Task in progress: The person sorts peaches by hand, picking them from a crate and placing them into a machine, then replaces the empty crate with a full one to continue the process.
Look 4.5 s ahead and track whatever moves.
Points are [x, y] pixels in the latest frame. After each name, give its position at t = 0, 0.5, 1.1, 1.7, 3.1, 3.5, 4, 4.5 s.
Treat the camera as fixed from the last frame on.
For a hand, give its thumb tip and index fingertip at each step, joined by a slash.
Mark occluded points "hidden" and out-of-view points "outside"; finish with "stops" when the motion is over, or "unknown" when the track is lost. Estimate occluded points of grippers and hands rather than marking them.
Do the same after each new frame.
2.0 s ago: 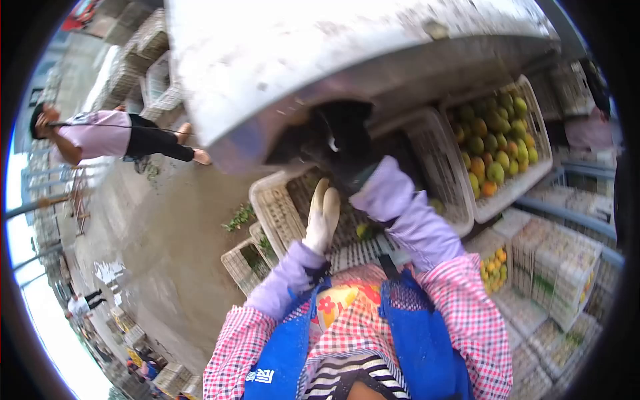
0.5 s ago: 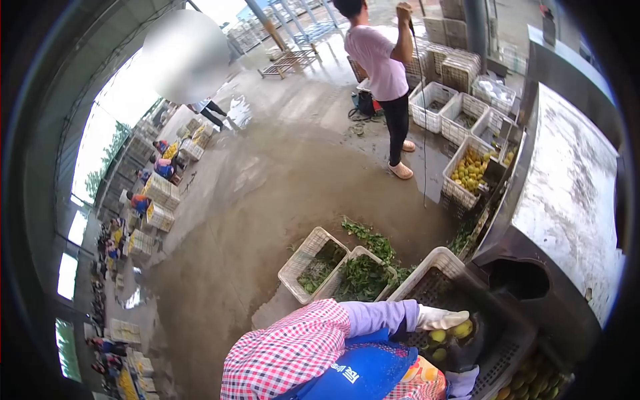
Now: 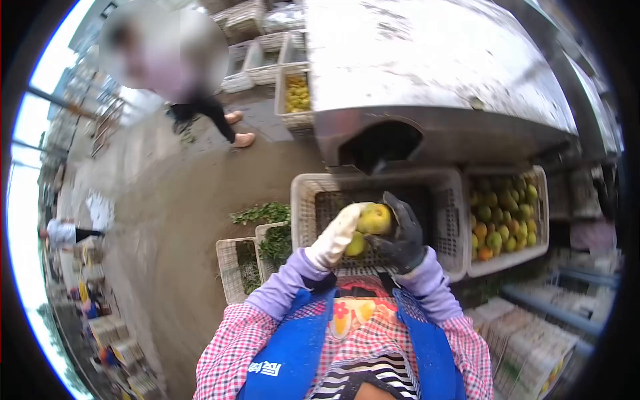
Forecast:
pale yellow peach: hidden hidden [345, 192] [360, 198] hidden hidden hidden hidden
green peach: [354, 244] [351, 234] [335, 218] [341, 218] [366, 163] hidden hidden hidden
left hand: [361, 221]/[373, 210] [354, 200]/[365, 192] [328, 182]/[340, 173] [345, 182]/[357, 168] [332, 179]/[344, 172] [381, 218]/[379, 201] [403, 227]/[412, 214] [415, 213]/[420, 199]
right hand: [366, 238]/[384, 200] [362, 224]/[380, 186] [362, 181]/[366, 147] [348, 215]/[371, 179] [360, 169]/[377, 150] [424, 198]/[425, 191] [422, 236]/[427, 232] [426, 240]/[434, 231]

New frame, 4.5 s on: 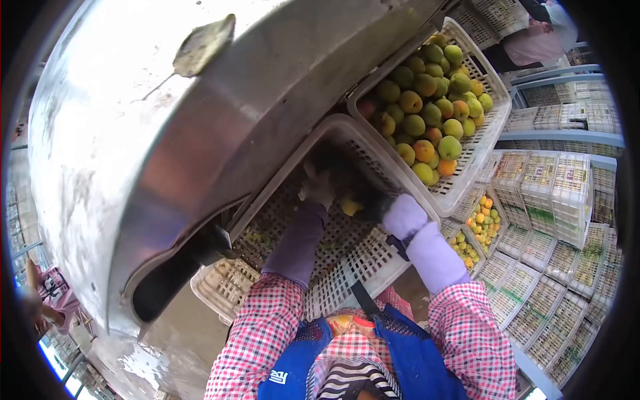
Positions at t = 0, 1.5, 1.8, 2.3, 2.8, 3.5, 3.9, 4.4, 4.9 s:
peach with leaves: hidden [223, 343] [244, 346] [204, 313] hidden hidden hidden hidden hidden
green peach: hidden [221, 367] [233, 361] [227, 355] [219, 321] [225, 315] hidden hidden hidden
green peach: hidden [243, 389] [252, 386] [256, 382] [240, 352] [255, 357] [236, 324] [240, 327] hidden
left hand: [332, 190]/[325, 168] [204, 377]/[208, 336] [219, 374]/[220, 326] [229, 367]/[202, 316] [199, 323]/[209, 301] [206, 332]/[223, 297] [191, 306]/[204, 277] [230, 335]/[229, 307] [228, 320]/[206, 323]
right hand: [365, 221]/[367, 199] [238, 360]/[207, 322] [263, 361]/[227, 318] [202, 332]/[193, 291] [226, 269]/[211, 248] [243, 333]/[221, 291] [203, 260]/[189, 225] [250, 339]/[232, 301] [181, 257]/[180, 218]

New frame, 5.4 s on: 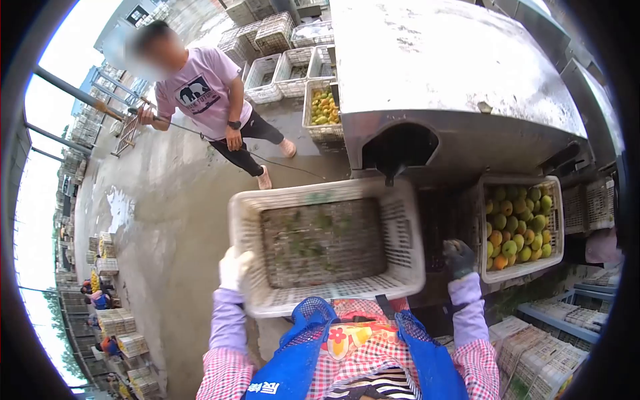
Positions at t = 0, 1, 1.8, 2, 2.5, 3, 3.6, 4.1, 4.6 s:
white plastic crate with leaf scraps: [325, 245] [256, 240] [256, 240] hidden hidden hidden hidden hidden hidden
white crate full of peaches: [518, 226] [518, 226] [518, 226] [518, 226] [513, 226] [509, 232] [453, 251] [398, 232] [405, 229]
left hand: [249, 255]/[244, 251] [294, 247]/[301, 230] [405, 226]/[402, 211] [467, 240]/[465, 240] [482, 213]/[474, 217] [492, 216]/[486, 216] [396, 242]/[392, 239] [330, 209]/[334, 215] [408, 220]/[408, 202]
right hand: [446, 242]/[445, 243] [424, 259]/[401, 248] [472, 274]/[465, 271] [533, 270]/[537, 260] [546, 221]/[547, 217] [546, 232]/[546, 234] [522, 237]/[519, 246] [480, 212]/[485, 220] [465, 207]/[473, 190]

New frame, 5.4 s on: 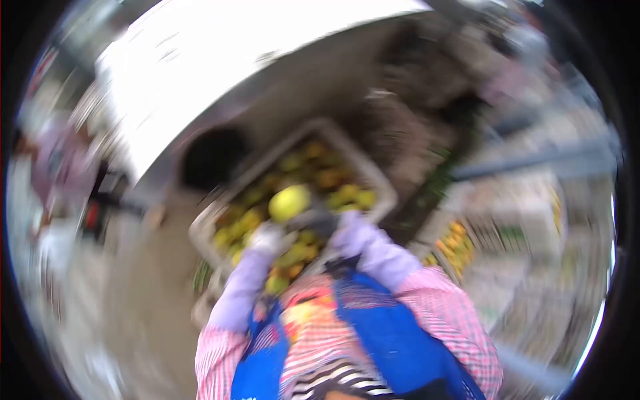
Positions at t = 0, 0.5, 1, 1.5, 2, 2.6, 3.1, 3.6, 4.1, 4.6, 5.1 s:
green peach: [289, 203] [297, 214] [332, 215] [364, 210] [274, 234] [238, 207] hidden hidden hidden hidden hidden
yellow-orange peach: hidden hidden hidden hidden [279, 273] [247, 251] [219, 235] [233, 228] hidden hidden hidden
green peach: hidden hidden hidden hidden hidden hidden hidden hidden hidden [278, 202] [249, 215]
left hand: [292, 235]/[284, 230] [293, 242]/[287, 239] [297, 243]/[286, 237] [287, 234]/[287, 222] [256, 248]/[261, 218] [222, 225]/[234, 205] [191, 223]/[200, 206] [211, 228]/[228, 203] [236, 229]/[219, 214] [263, 227]/[251, 204] [242, 235]/[221, 221]
right hand: [300, 217]/[291, 196] [324, 257]/[323, 245] [340, 247]/[336, 220] [358, 230]/[361, 189] [276, 261]/[271, 209] [235, 224]/[238, 186] [217, 218]/[205, 179] [235, 249]/[230, 205] [204, 176]/[207, 144] [275, 216]/[273, 196] [249, 236]/[249, 191]

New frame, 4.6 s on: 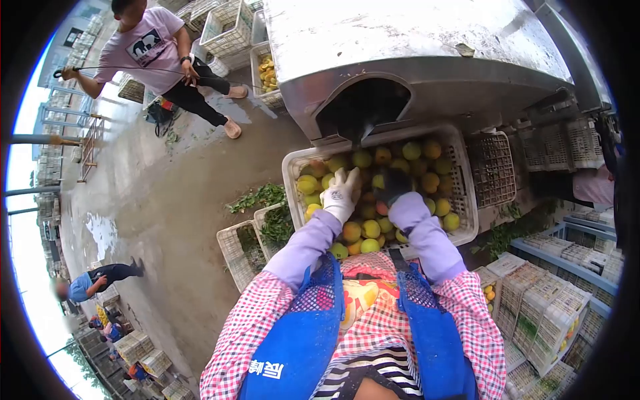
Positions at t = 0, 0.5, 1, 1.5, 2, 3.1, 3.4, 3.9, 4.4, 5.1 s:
green peach: [380, 181] [367, 181] [357, 151] hidden hidden hidden hidden hidden hidden hidden
yellow peach: hidden [340, 185] [326, 180] [337, 175] [354, 164] hidden hidden hidden hidden hidden
yellow peach: hidden hidden hidden hidden hidden hidden hidden hidden [373, 189] [353, 119]
green peach: hidden hidden hidden hidden hidden hidden hidden hidden [346, 180] [326, 172]
left hand: [354, 196]/[355, 169] [349, 197]/[330, 171] [330, 191]/[314, 164] [338, 186]/[317, 154] [347, 185]/[331, 156] [323, 163]/[346, 158] [331, 180]/[325, 164] [348, 178]/[338, 154] [356, 187]/[340, 166] [340, 184]/[317, 157]
right hand: [371, 191]/[377, 173] [355, 201]/[379, 159] [344, 164]/[366, 133] [334, 195]/[343, 158] [342, 182]/[362, 143] [339, 181]/[356, 146] [338, 126]/[346, 104] [381, 215]/[379, 197] [360, 210]/[379, 164] [342, 127]/[356, 103]

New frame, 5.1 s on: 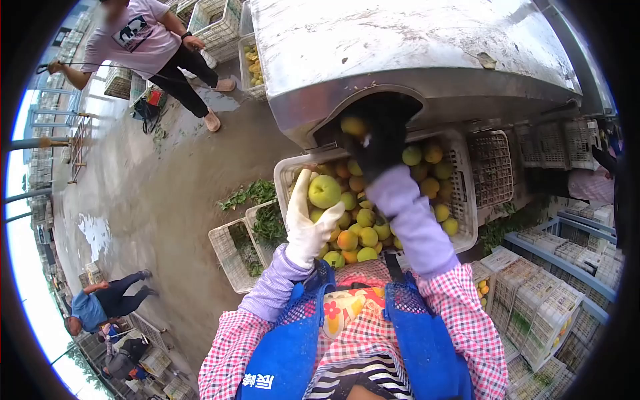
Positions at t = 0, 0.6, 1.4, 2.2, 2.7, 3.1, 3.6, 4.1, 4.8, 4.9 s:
green peach: [324, 191] [351, 138] hidden hidden hidden hidden hidden hidden hidden hidden
green peach: hidden hidden hidden [398, 193] [367, 202] [351, 134] hidden hidden hidden hidden
yellow-green peach: hidden hidden hidden hidden [335, 194] [328, 189] [349, 190] hidden hidden hidden
orange-red peach: hidden hidden hidden hidden [343, 230] [336, 224] [333, 213] [331, 203] [350, 192] [353, 194]
left hand: [340, 206]/[314, 173] [330, 190]/[317, 169] [323, 178]/[339, 162] [345, 250]/[356, 224] [343, 195]/[351, 179] [344, 195]/[327, 168] [360, 198]/[328, 157] [300, 173]/[314, 162] [329, 187]/[349, 176] [335, 192]/[351, 174]
right hand: [341, 138]/[357, 110] [339, 146]/[355, 122] [341, 197]/[360, 159] [390, 206]/[400, 179] [362, 226]/[381, 181] [341, 151]/[360, 123] [337, 209]/[362, 171] [339, 177]/[357, 125] [350, 218]/[375, 176] [344, 218]/[363, 174]

